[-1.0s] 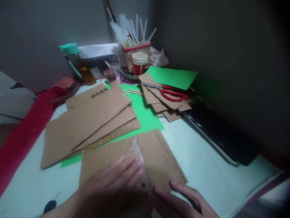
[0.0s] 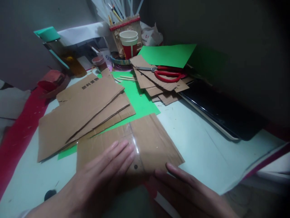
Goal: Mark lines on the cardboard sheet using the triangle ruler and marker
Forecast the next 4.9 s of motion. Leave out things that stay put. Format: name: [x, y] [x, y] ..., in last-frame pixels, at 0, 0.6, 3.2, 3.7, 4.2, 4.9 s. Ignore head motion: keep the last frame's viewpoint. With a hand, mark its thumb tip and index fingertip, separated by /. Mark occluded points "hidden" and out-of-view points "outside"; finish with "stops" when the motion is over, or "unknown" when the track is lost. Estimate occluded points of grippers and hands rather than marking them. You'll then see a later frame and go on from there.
white marker with pink tip: [167, 206] [167, 206] hidden [208, 177] [208, 150] [161, 122]
left hand: [114, 169]/[135, 155] [117, 171]/[136, 155] [115, 175]/[138, 160] [109, 172]/[137, 158] [121, 174]/[137, 157] [126, 175]/[137, 157]
right hand: [165, 195]/[152, 184] [171, 194]/[150, 194] unknown

